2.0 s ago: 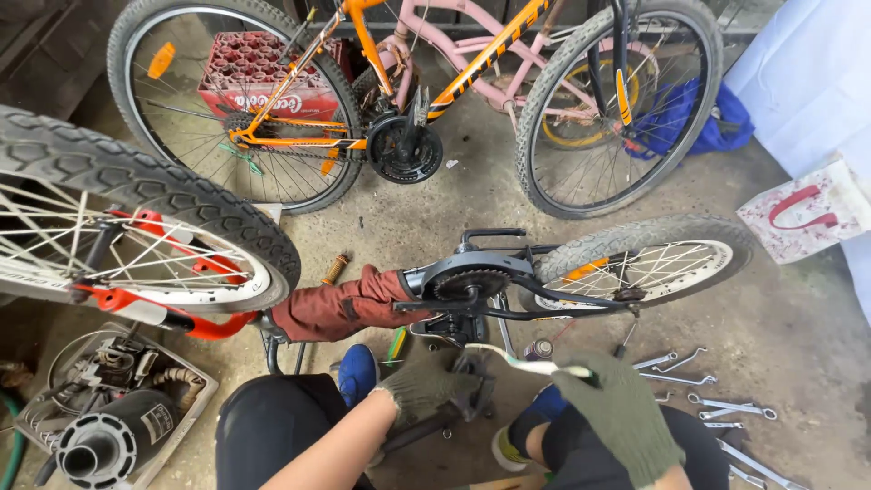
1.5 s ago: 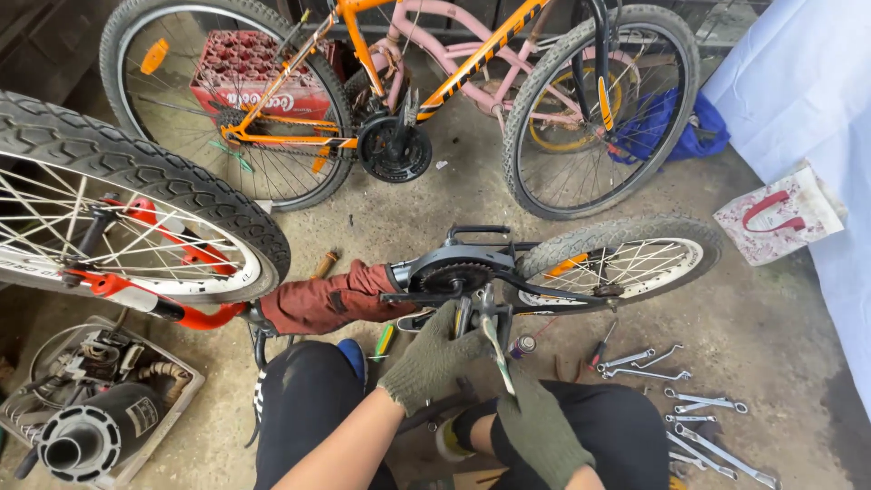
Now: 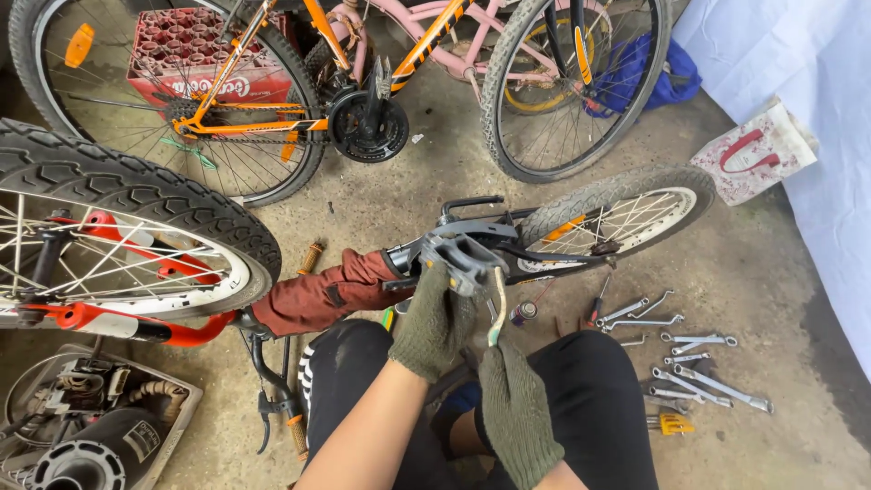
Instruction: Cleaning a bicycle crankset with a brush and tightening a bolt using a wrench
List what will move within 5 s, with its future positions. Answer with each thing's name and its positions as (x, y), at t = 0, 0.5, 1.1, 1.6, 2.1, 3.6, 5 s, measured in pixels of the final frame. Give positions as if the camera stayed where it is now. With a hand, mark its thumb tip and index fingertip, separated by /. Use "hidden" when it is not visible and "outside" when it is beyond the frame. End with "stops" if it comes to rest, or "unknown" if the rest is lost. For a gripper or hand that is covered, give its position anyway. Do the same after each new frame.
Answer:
gray bicycle pedal with orange reflectors: (461, 260) (463, 275) (448, 286) (450, 286) (454, 293) (468, 309) (471, 335)
bent white and green toothbrush: (499, 314) (512, 305) (477, 330) (474, 330) (475, 335) (502, 324) (515, 325)
left hand: (442, 270)/(452, 247) (446, 274)/(456, 250) (408, 281)/(435, 262) (419, 282)/(440, 260) (442, 287)/(448, 264) (455, 294)/(470, 279) (353, 341)/(356, 308)
right hand: (489, 361)/(489, 343) (500, 342)/(502, 329) (468, 368)/(464, 360) (467, 373)/(462, 358) (473, 377)/(470, 358) (505, 368)/(507, 356) (482, 351)/(487, 341)

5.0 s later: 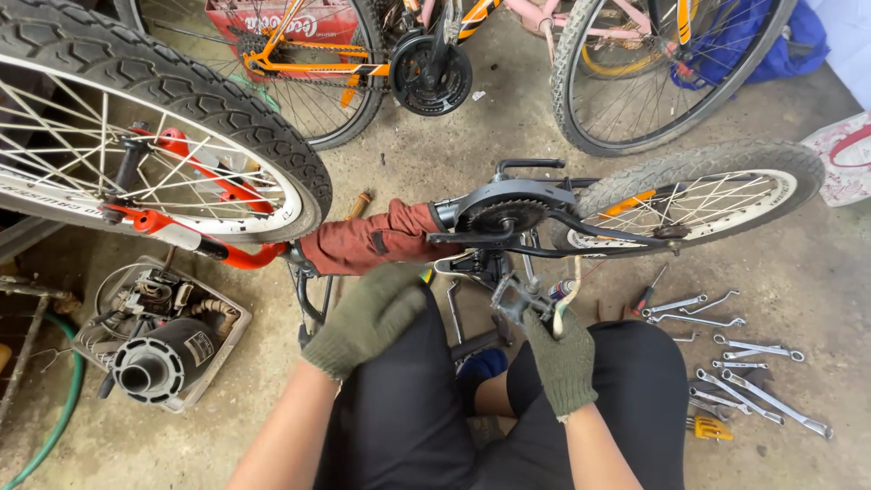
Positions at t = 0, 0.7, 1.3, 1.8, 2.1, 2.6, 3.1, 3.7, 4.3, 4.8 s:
gray bicycle pedal with orange reflectors: (519, 301) (518, 296) (520, 287) (517, 279) (516, 279) (539, 289) (561, 292) (510, 266) (491, 262) (487, 272)
bent white and green toothbrush: (568, 297) (561, 293) (561, 288) (561, 288) (557, 287) (601, 319) (623, 311) (555, 281) (545, 269) (559, 275)
left hand: (403, 287)/(408, 256) (391, 266)/(399, 265) (379, 265)/(379, 281) (407, 270)/(403, 267) (341, 247)/(330, 257) (511, 262)/(503, 267) (553, 272)/(549, 278) (519, 275)/(506, 272) (494, 260)/(491, 263) (481, 259)/(478, 249)
right hand: (528, 318)/(535, 309) (525, 301)/(533, 317) (518, 302)/(535, 307) (517, 296)/(534, 310) (512, 307)/(529, 293) (545, 312)/(550, 301) (563, 320)/(567, 305) (550, 308)/(562, 285) (538, 301)/(545, 290) (544, 304)/(551, 289)

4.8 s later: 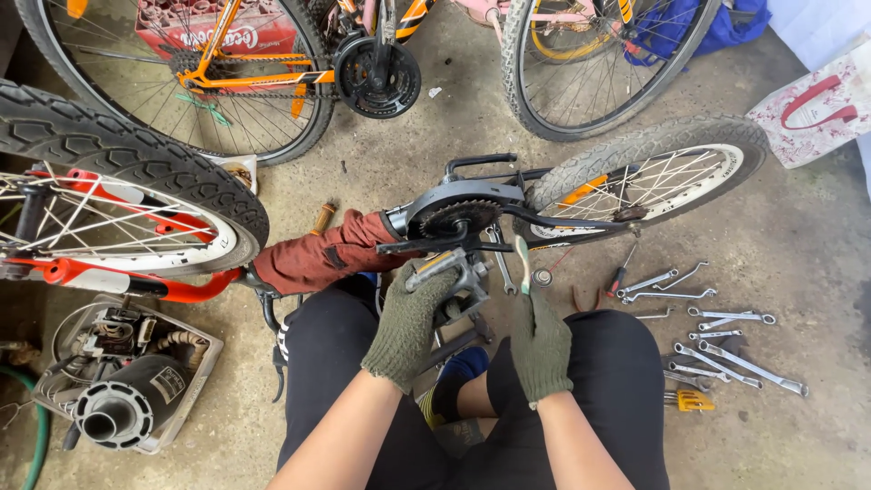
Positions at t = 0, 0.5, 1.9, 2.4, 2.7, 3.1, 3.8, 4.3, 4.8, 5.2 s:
bent white and green toothbrush: (525, 275) (517, 281) (496, 291) (497, 281) (495, 288) (501, 322) (509, 330) (525, 314) (507, 328) (505, 325)
left hand: (442, 267)/(440, 255) (432, 267)/(444, 256) (437, 267)/(452, 255) (458, 265)/(446, 264) (463, 294)/(449, 266) (475, 300)/(459, 281) (483, 312)/(467, 287) (479, 299)/(469, 272) stops
right hand: (512, 306)/(519, 289) (509, 303)/(516, 287) (497, 306)/(506, 288) (503, 307)/(507, 290) (499, 323)/(486, 308) (516, 340)/(506, 355) (522, 344)/(513, 365) (536, 333)/(518, 357) (520, 340)/(508, 366) (516, 337)/(499, 363)

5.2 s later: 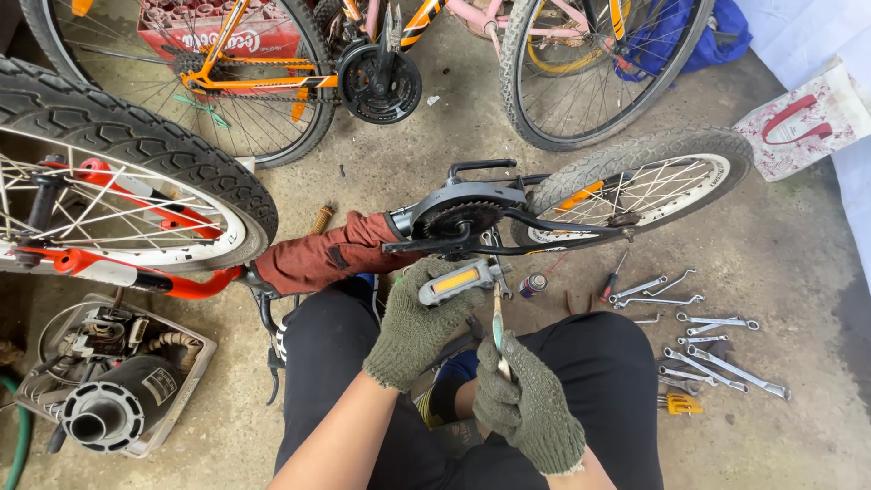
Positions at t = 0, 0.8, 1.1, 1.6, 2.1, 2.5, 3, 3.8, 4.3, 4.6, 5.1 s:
bent white and green toothbrush: (498, 327) (497, 337) (497, 338) (504, 334) (505, 337) (505, 339) (508, 332) (506, 298) (511, 292) (509, 293) (517, 292)
left hand: (478, 302)/(466, 275) (469, 303)/(453, 273) (466, 299)/(450, 271) (472, 305)/(456, 277) (471, 300)/(454, 272) (474, 303)/(456, 277) (472, 304)/(459, 279) (449, 287)/(455, 255) (464, 299)/(459, 271) (466, 302)/(459, 280) (466, 306)/(459, 282)
right hand: (509, 339)/(493, 363) (513, 353)/(497, 374) (512, 358)/(502, 375) (516, 347)/(504, 370) (523, 354)/(511, 370) (524, 358)/(505, 369) (525, 356)/(505, 369) (506, 334)/(508, 318) (516, 329)/(519, 312) (512, 333)/(515, 313) (527, 330)/(527, 313)

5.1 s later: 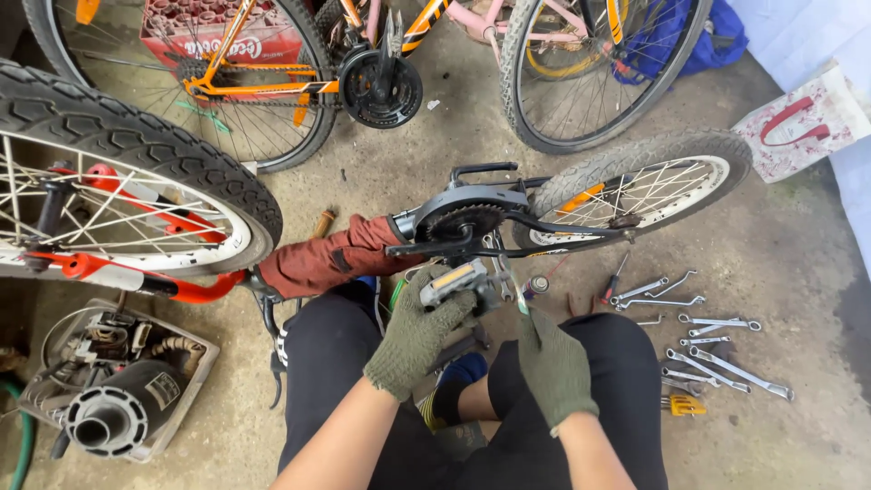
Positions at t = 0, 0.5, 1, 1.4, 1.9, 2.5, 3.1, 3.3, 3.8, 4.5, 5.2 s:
gray bicycle pedal with orange reflectors: (457, 286) (453, 291) (453, 291) (453, 288) (467, 292) (482, 316) (478, 321) (477, 319) (479, 319) (508, 308) (521, 305)
bent white and green toothbrush: (519, 293) (517, 297) (554, 295) (533, 287) (538, 287) (554, 292) (534, 300) (506, 318) (526, 314) (535, 294) (563, 273)
left hand: (469, 306)/(462, 282) (457, 289)/(462, 266) (456, 290)/(462, 268) (456, 289)/(465, 267) (486, 318)/(457, 252) (493, 334)/(497, 286) (482, 329)/(485, 284) (478, 323)/(483, 276) (482, 325)/(484, 285) (510, 312)/(512, 275) (530, 304)/(529, 267)
right hand: (529, 331)/(529, 314) (519, 331)/(523, 309) (545, 326)/(548, 312) (531, 327)/(529, 314) (499, 323)/(498, 309) (504, 324)/(506, 315) (524, 343)/(520, 332) (525, 352)/(528, 324) (541, 337)/(545, 316) (545, 320)/(548, 304) (551, 309)/(554, 294)

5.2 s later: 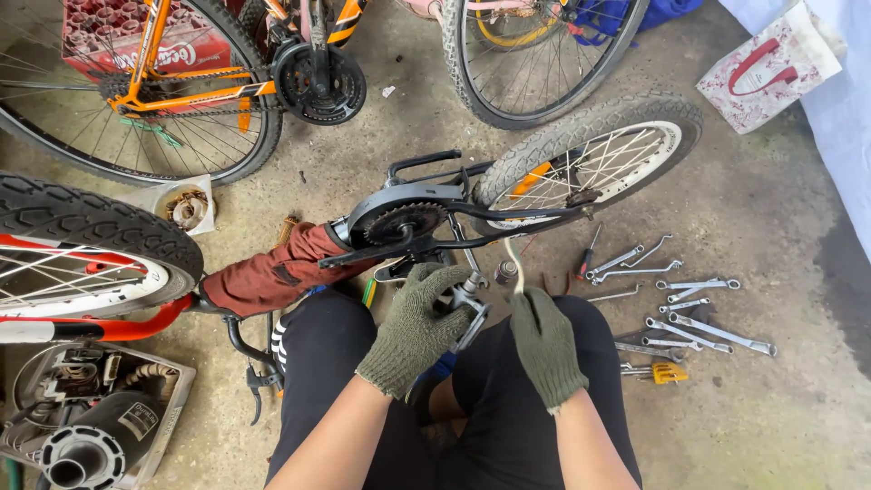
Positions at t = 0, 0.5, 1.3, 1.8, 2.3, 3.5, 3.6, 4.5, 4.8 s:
gray bicycle pedal with orange reflectors: (465, 313) (464, 324) (452, 322) (454, 320) (446, 315) stops
bent white and green toothbrush: (519, 269) (501, 286) (498, 287) (508, 275) (502, 292) (509, 288) (490, 303) (493, 299) (503, 297)
left hand: (474, 312)/(471, 272) (480, 307)/(476, 271) (459, 313)/(477, 276) (452, 314)/(470, 277) (452, 305)/(470, 272) (440, 293)/(467, 278) stops
right hand: (508, 309)/(512, 292) (498, 308)/(504, 297) (503, 306)/(508, 295) (505, 304)/(514, 292) (490, 309)/(503, 304) (504, 312)/(505, 296) (499, 319)/(500, 297) (496, 320)/(494, 302) (503, 322)/(503, 311)

